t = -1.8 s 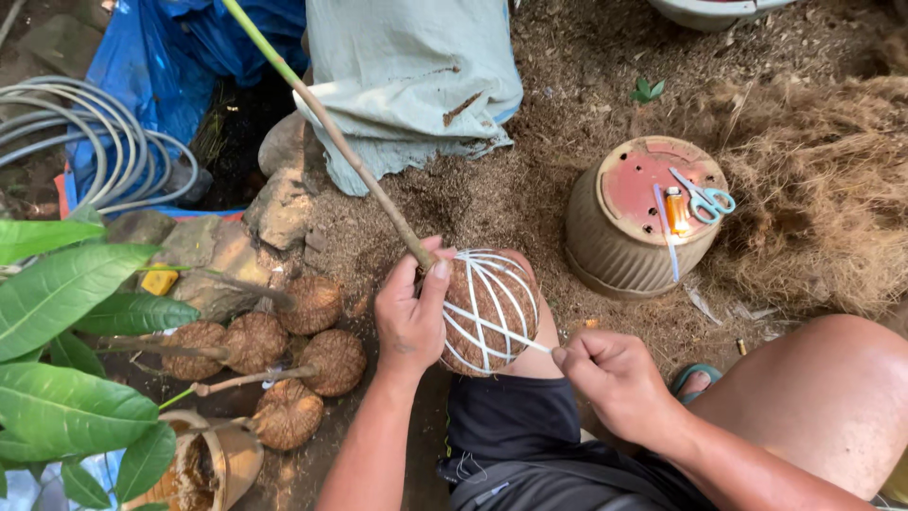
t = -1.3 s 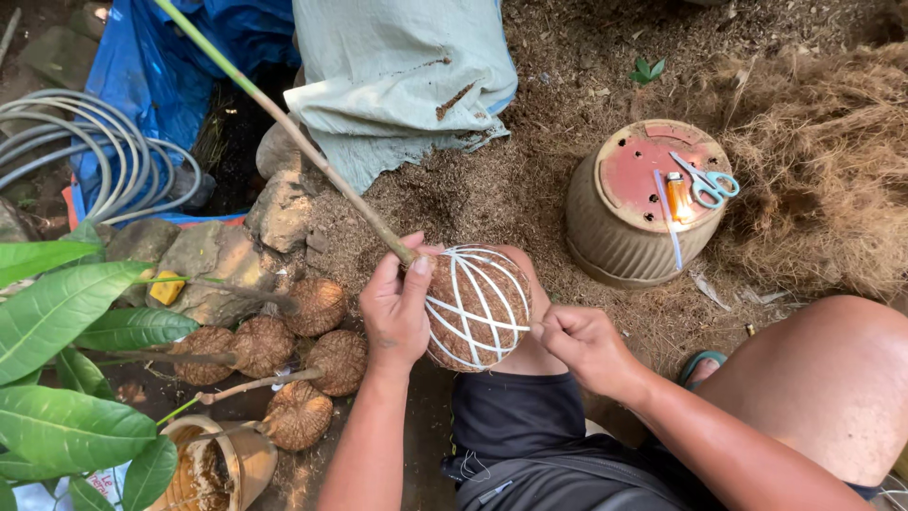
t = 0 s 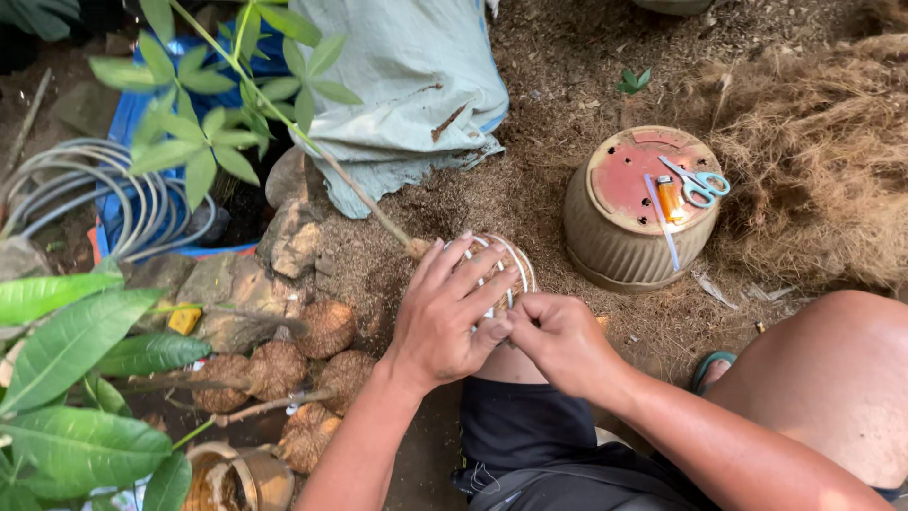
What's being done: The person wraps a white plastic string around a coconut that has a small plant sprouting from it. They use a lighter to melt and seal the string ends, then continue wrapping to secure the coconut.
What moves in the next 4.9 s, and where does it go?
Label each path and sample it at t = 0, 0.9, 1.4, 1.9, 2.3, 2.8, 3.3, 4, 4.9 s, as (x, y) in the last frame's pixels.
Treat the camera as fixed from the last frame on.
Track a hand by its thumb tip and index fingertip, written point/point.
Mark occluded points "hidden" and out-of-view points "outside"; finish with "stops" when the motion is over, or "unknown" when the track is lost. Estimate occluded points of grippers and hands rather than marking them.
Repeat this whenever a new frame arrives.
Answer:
brown coconut ball with sprouting plant: (485, 284) (479, 287) (470, 295) (455, 324) (457, 307) (444, 318) (446, 321) (454, 320) (438, 342)
white plastic string: (509, 308) (522, 324) (499, 321) (514, 333) (518, 317) (496, 335) (499, 367) (542, 347) (474, 295)
left hand: (510, 313)/(511, 271) (472, 306)/(476, 279) (451, 336)/(450, 287) (436, 414)/(419, 330) (480, 375)/(430, 320) (460, 380)/(448, 297) (501, 398)/(467, 299) (502, 390)/(466, 305) (439, 465)/(403, 339)
right hand: (504, 317)/(517, 340) (540, 326)/(558, 342) (507, 318)/(515, 329) (514, 329)/(488, 297) (525, 320)/(498, 251) (503, 335)/(483, 268) (533, 362)/(561, 350) (600, 332)/(644, 332) (480, 296)/(457, 279)

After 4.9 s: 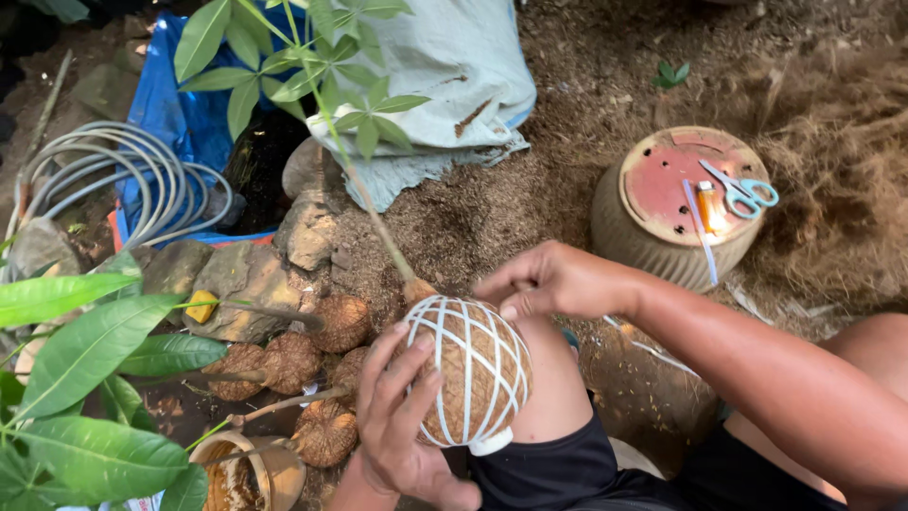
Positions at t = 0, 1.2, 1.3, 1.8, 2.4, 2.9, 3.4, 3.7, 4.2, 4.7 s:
brown coconut ball with sprouting plant: (463, 369) (454, 357) (455, 363) (465, 370) (467, 370) (483, 351) (505, 319) (498, 316) (497, 328) (492, 327)
white plastic string: (498, 314) (458, 392) (452, 398) (506, 338) (505, 326) (499, 325) (527, 303) (508, 312) (538, 332) (536, 332)
left hand: (459, 501)/(426, 364) (510, 420)/(411, 336) (500, 395)/(414, 332) (504, 432)/(425, 348) (498, 449)/(425, 358) (379, 326)/(433, 304) (504, 326)/(476, 250) (517, 342)/(474, 255) (507, 354)/(472, 270) (497, 360)/(458, 256)
right hand: (505, 315)/(481, 296) (467, 398)/(478, 370) (459, 405)/(473, 376) (536, 328)/(567, 316) (504, 314)/(495, 303) (506, 319)/(523, 316) (537, 300)/(560, 300) (521, 318)/(553, 326) (558, 335)/(595, 365) (551, 334)/(575, 360)

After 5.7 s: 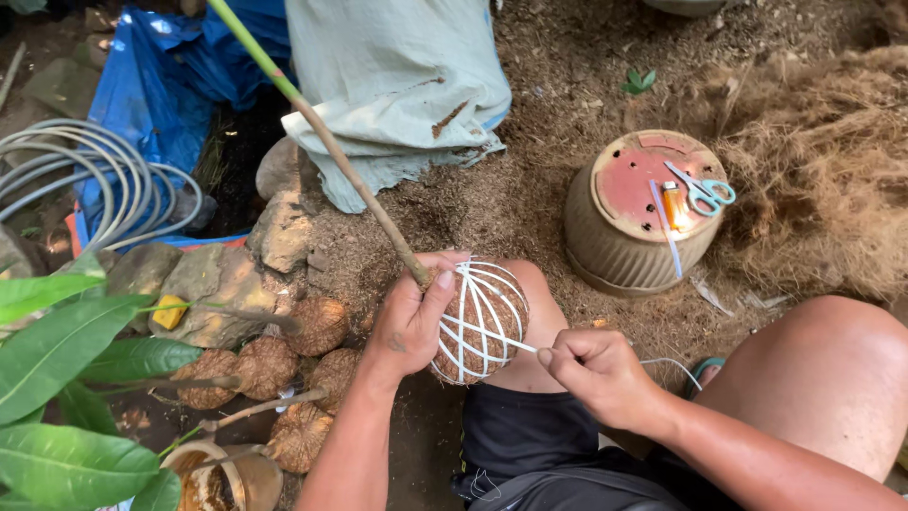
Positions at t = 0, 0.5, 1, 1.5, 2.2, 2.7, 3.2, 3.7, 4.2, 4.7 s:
brown coconut ball with sprouting plant: (471, 321) (473, 314) (499, 310) (490, 304) (490, 310) (472, 313) (473, 330) (462, 332) (456, 334) (465, 337)
white plastic string: (525, 346) (508, 336) (515, 337) (494, 353) (540, 355) (502, 335) (532, 342) (512, 347) (504, 352) (520, 389)
left hand: (446, 273)/(456, 270) (422, 263)/(446, 264) (422, 235)/(461, 241) (516, 373)/(523, 297) (494, 371)/(493, 303) (480, 372)/(464, 306) (459, 404)/(431, 346) (476, 396)/(453, 314) (476, 392)/(459, 302) (517, 397)/(476, 314)
right hand: (546, 355)/(579, 380) (523, 340)/(547, 363) (531, 343)/(550, 377) (505, 343)/(517, 370) (559, 359)/(578, 380) (515, 337)/(525, 354) (538, 341)/(520, 288) (527, 348)/(496, 280) (512, 354)/(509, 313) (545, 390)/(591, 389)

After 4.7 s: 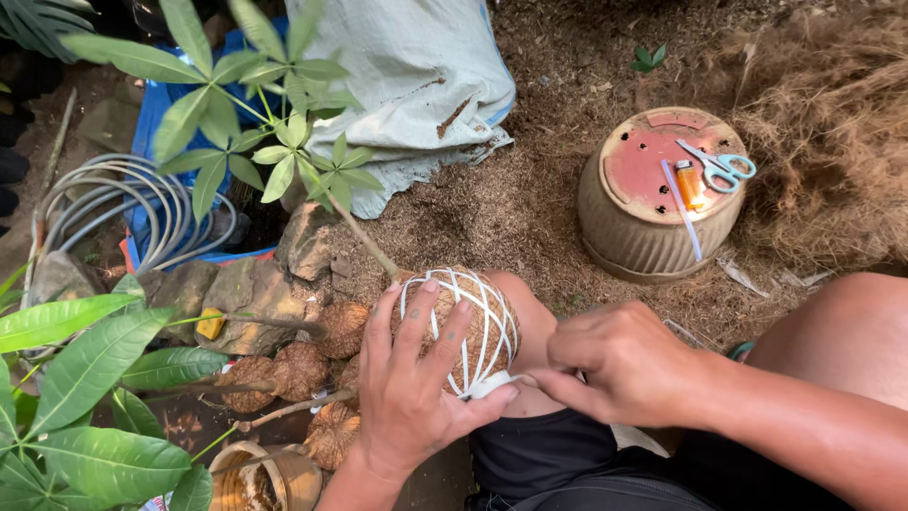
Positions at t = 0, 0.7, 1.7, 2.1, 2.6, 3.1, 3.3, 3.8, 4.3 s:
brown coconut ball with sprouting plant: (454, 329) (454, 329) (442, 375) (452, 356) (444, 351) (448, 351) (449, 345) (451, 349) (441, 360)
white plastic string: (514, 378) (519, 316) (490, 360) (474, 390) (459, 395) (497, 369) (493, 365) (506, 320) (499, 322)
left hand: (510, 386)/(461, 307) (505, 389)/(449, 312) (338, 338)/(392, 331) (383, 286)/(433, 291) (494, 374)/(402, 322) (498, 394)/(412, 330) (499, 398)/(411, 328) (502, 402)/(407, 333) (457, 448)/(373, 346)
right hand: (538, 378)/(584, 376) (537, 302)/(579, 296) (487, 355)/(463, 320) (479, 385)/(476, 338) (476, 391)/(481, 345) (548, 363)/(573, 357) (540, 360)/(563, 357) (525, 310)/(553, 305) (499, 314)/(521, 301)

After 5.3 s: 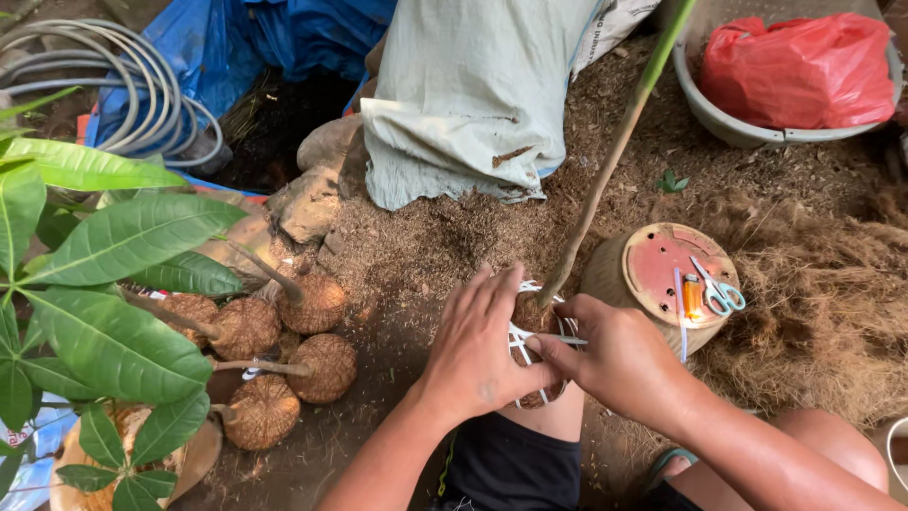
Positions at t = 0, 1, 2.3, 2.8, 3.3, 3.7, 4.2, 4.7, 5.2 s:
brown coconut ball with sprouting plant: (535, 341) (523, 345) (518, 346) (525, 341) (530, 345) (531, 343) (554, 333) (557, 336) (537, 336)
white plastic string: (525, 338) (543, 340) (558, 387) (547, 388) (546, 381) (552, 365) (564, 381) (570, 396) (539, 375)
left hand: (551, 376)/(509, 269) (524, 374)/(516, 293) (518, 298)/(520, 287) (518, 290)/(532, 284) (498, 255)/(521, 274) (482, 258)/(484, 259) (556, 390)/(568, 316) (544, 390)/(557, 314) (529, 362)/(507, 278)
right hand: (538, 344)/(561, 308) (559, 339)/(581, 362) (575, 399)/(606, 437) (564, 402)/(584, 435) (558, 390)/(573, 429) (563, 364)/(575, 411) (571, 385)/(579, 428) (590, 408)/(610, 444) (549, 377)/(551, 392)

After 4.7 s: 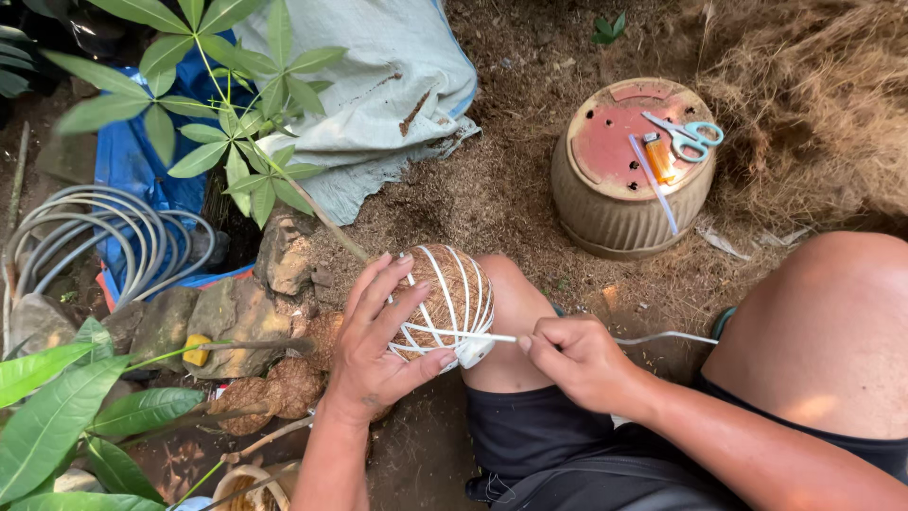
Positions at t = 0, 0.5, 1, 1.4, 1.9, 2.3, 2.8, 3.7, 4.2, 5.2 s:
brown coconut ball with sprouting plant: (437, 304) (417, 315) (429, 312) (431, 311) (437, 305) (447, 289) (438, 304) (430, 299) (432, 294) (463, 280)
white plastic string: (502, 338) (472, 331) (488, 302) (482, 297) (486, 292) (511, 313) (440, 389) (570, 372) (525, 390) (563, 351)
orange lighter: (660, 158) (660, 158) (660, 158) (660, 158) (660, 158) (660, 158) (660, 158) (642, 129) (645, 200) (543, 255)
pale purple plastic straw: (654, 185) (654, 185) (654, 185) (654, 185) (654, 185) (654, 185) (654, 185) (654, 185) (624, 175) (462, 231)
left hand: (452, 357)/(422, 287) (408, 348)/(369, 275) (417, 373)/(361, 315) (430, 360)/(383, 294) (446, 357)/(460, 281) (459, 335)/(470, 291) (453, 373)/(463, 366) (455, 372)/(458, 366) (452, 363)/(460, 355) (482, 320)/(490, 309)
right hand: (523, 340)/(558, 362) (479, 329)/(494, 338) (501, 303)/(481, 264) (488, 301)/(461, 257) (489, 296)/(465, 251) (518, 317)/(533, 334) (458, 461)/(450, 444) (633, 144)/(653, 128) (631, 214)/(646, 200) (539, 277)/(522, 242)

